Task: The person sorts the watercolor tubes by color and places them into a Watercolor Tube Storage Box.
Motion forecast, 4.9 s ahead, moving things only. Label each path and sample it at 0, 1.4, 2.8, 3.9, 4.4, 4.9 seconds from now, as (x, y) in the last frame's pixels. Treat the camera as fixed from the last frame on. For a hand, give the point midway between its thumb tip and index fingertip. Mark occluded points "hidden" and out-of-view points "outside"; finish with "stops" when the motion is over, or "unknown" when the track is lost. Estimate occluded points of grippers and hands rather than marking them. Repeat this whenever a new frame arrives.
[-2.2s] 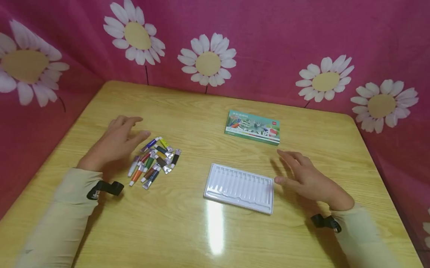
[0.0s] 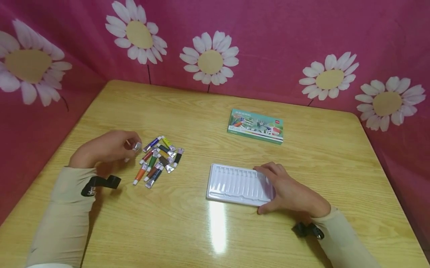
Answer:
white paint tube: (134, 146) (206, 165) (215, 181) hidden hidden hidden
left hand: (145, 151) (217, 170) (219, 177) (221, 185) stops

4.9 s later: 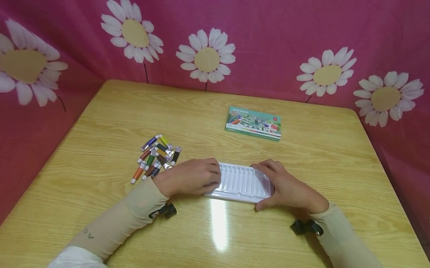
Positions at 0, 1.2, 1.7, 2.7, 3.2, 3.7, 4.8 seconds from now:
yellow paint tube: (164, 141) hidden (168, 143) (182, 142) (193, 151) (205, 160) (217, 182)
left hand: (220, 183) (177, 141) (175, 145) (187, 146) (196, 153) (207, 161) (220, 176)

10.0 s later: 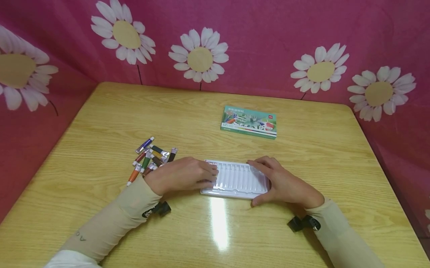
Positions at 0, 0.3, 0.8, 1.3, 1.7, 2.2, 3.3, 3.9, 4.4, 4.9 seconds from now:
ochre paint tube: (157, 155) (157, 155) (157, 155) (157, 155) (157, 155) (157, 155) (159, 155) (165, 154) (177, 153) (185, 155)
left hand: (216, 182) (216, 182) (217, 180) (200, 158) (183, 145) (171, 141) (168, 157) (174, 156) (184, 155) (191, 157)

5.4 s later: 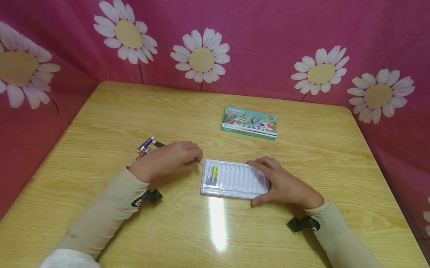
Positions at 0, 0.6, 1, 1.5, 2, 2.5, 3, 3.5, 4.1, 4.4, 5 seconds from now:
ochre paint tube: (198, 162) (217, 170) hidden hidden hidden hidden hidden hidden hidden (219, 174) (219, 174)
left hand: (202, 163) (220, 168) (225, 173) (222, 176) (221, 180) (222, 181) (223, 181) (222, 181) (221, 177) (217, 171) (202, 156)

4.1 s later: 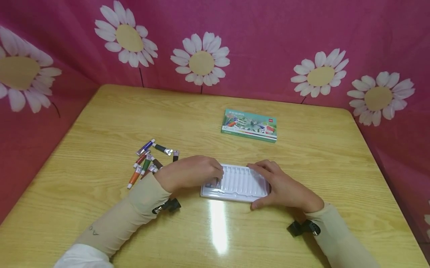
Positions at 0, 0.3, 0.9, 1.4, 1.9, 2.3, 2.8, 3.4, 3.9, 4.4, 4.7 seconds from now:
left hand: (221, 180) (217, 173) (202, 158) (191, 154) (180, 149) (170, 143) (164, 141) (161, 139) (159, 140) (158, 144) (157, 148)

